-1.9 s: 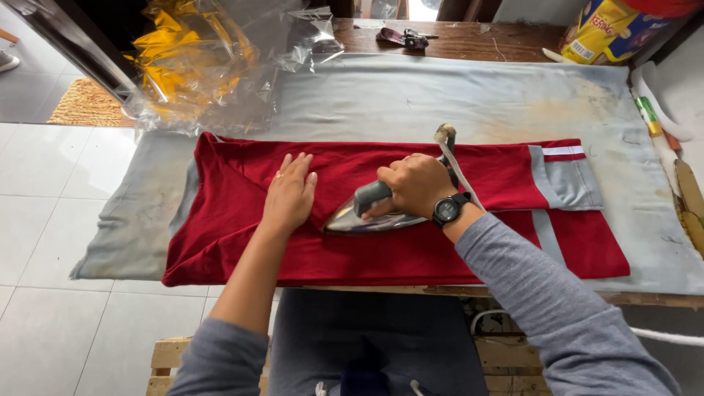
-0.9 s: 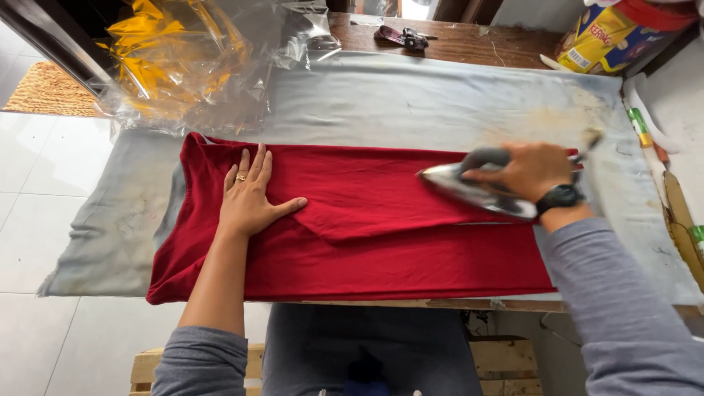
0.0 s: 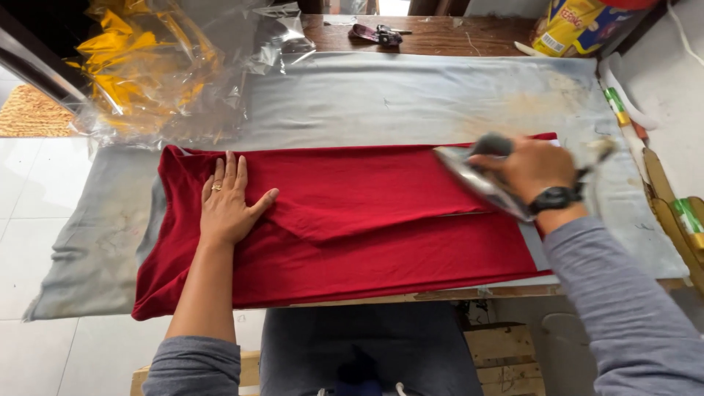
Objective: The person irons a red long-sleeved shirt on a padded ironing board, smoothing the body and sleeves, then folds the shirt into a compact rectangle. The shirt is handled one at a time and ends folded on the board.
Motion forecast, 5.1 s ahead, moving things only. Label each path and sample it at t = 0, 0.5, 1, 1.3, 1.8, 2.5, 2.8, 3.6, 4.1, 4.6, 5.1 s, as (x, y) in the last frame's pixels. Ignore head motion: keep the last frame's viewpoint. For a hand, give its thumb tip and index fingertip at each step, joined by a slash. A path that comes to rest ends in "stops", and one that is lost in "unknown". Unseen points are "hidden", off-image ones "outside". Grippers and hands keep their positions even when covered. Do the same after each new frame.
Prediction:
red long-sleeved shirt: (357, 223) (357, 223) (372, 224) (367, 220) (329, 223) (329, 230) stops
grey electric iron: (500, 178) (647, 196) (662, 207) stops
left hand: (278, 193)/(242, 160) (276, 193)/(246, 158) (275, 191)/(246, 158) (274, 192)/(246, 159) (277, 194)/(248, 162) (279, 194)/(249, 163) (278, 194)/(248, 164) (273, 188)/(250, 163) (265, 187)/(242, 173) (248, 195)/(237, 178) (242, 196)/(232, 184)
right hand: (458, 158)/(508, 160) (628, 158)/(680, 179) (548, 184)/(578, 191) (557, 172)/(580, 169) (427, 193)/(433, 181) (458, 176)/(449, 147) (438, 185)/(455, 156) outside/(213, 360) outside outside outside

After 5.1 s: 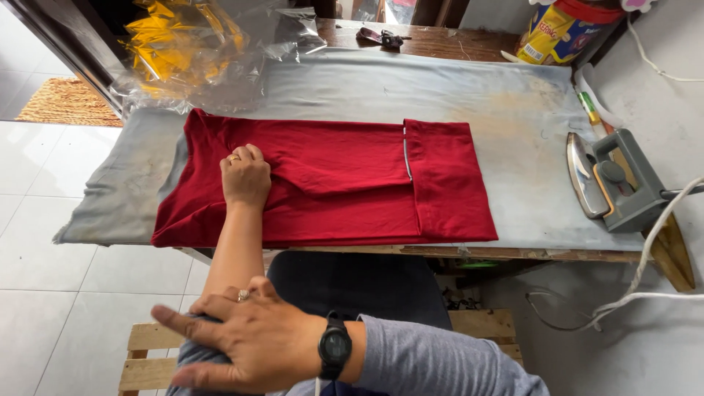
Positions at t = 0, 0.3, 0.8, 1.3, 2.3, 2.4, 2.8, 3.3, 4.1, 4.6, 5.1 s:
red long-sleeved shirt: (328, 183) (328, 183) (328, 183) (328, 183) (401, 173) (433, 172) (435, 182) (387, 180) (370, 185) stops
left hand: (253, 159)/(246, 148) (262, 163)/(248, 153) (293, 211)/(293, 189) (255, 208)/(249, 182) (249, 247)/(242, 217) (266, 253)/(264, 227) (330, 222)/(333, 194) (293, 184)/(323, 187) (316, 229)/(298, 209) (306, 233)/(301, 223) (305, 231)/(300, 223)
right hand: (185, 381)/(153, 308) (275, 268)/(280, 204) (433, 195)/(449, 162) (414, 212)/(437, 161) (520, 157)/(512, 109) (562, 149)/(553, 102) (531, 134)/(527, 114) (321, 175)/(333, 148) (327, 114)/(327, 111) (302, 125)/(310, 127) (433, 129)/(440, 138)

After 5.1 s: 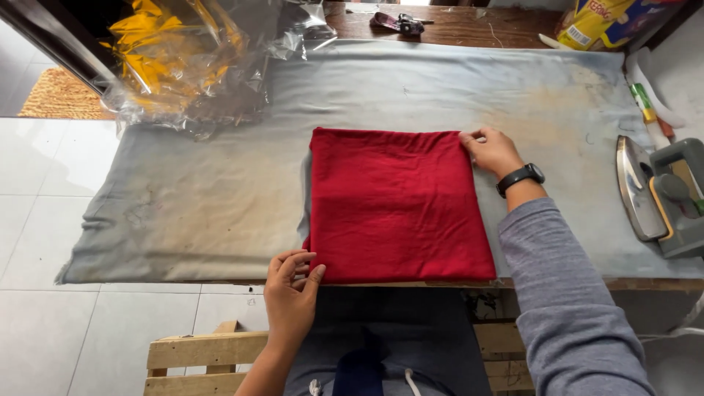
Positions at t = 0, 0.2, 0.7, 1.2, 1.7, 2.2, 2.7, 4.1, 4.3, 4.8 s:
grey electric iron: (665, 196) (665, 196) (665, 196) (665, 196) (665, 196) (651, 185) (413, 156) (426, 165) (450, 151) (394, 147)
left hand: (322, 267)/(317, 257) (323, 268)/(318, 259) (326, 267)/(321, 258) (319, 275)/(314, 265) (314, 281)/(310, 269) (324, 295)/(317, 274) (323, 288)/(326, 277) (318, 170)/(315, 161) (327, 139)/(321, 128) (328, 132)/(324, 134)
right hand: (460, 133)/(467, 141) (454, 137)/(466, 131) (458, 202)/(465, 188) (579, 271)/(575, 279) (603, 296)/(595, 294) (648, 142)/(688, 148) (387, 163)/(419, 135) (399, 141)/(423, 136) (427, 126)/(467, 117) (374, 134)/(404, 130)

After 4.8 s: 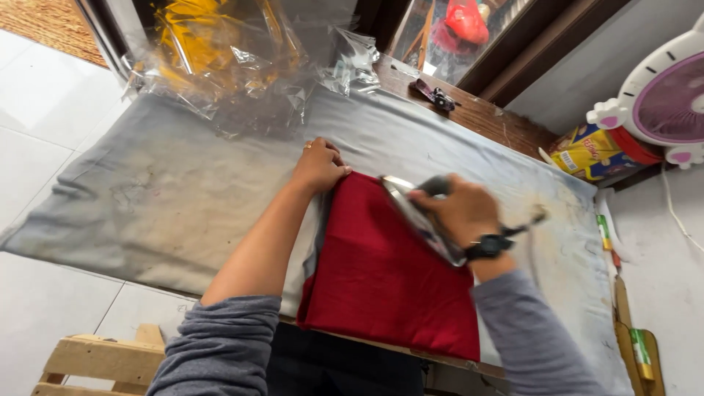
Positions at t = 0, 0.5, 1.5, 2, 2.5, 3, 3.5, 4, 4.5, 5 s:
red long-sleeved shirt: (391, 266) (391, 266) (391, 266) (391, 266) (391, 266) (391, 266) (396, 261) (435, 250) (403, 241) (403, 244)
grey electric iron: (435, 218) (497, 238) (394, 328) (469, 368) (454, 223) (544, 273) (566, 294) stops
left hand: (349, 170)/(343, 169) (343, 168)/(336, 164) (382, 223)/(379, 202) (370, 228)/(366, 198) (380, 237)/(358, 204) (390, 251)/(363, 201) (406, 350)/(392, 291) (357, 183)/(410, 188) (352, 191)/(318, 151) (360, 260)/(331, 228)
right hand: (406, 193)/(430, 197) (482, 209)/(509, 215) (363, 318)/(397, 297) (442, 371)/(472, 352) (418, 204)/(456, 197) (531, 239)/(578, 242) (455, 268)/(456, 221) (454, 350)/(411, 325) (432, 333)/(411, 311) (465, 276)/(474, 282)

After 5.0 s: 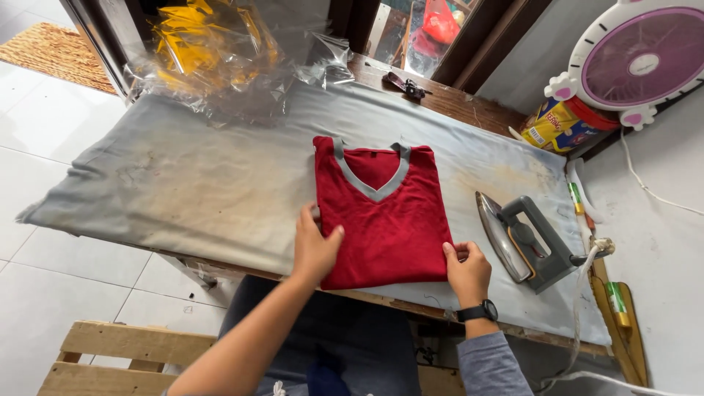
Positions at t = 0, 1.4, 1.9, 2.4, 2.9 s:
grey electric iron: (523, 240) (511, 230) (438, 184) (470, 225) (437, 235)
left hand: (342, 228)/(314, 203) (334, 193)/(323, 156) (332, 216)/(319, 157) (333, 211)/(314, 178) (338, 291)/(324, 249)
right hand: (445, 245)/(454, 251) (507, 202)/(533, 215) (436, 155)/(465, 163) (467, 190)/(504, 200) (430, 196)/(463, 206)

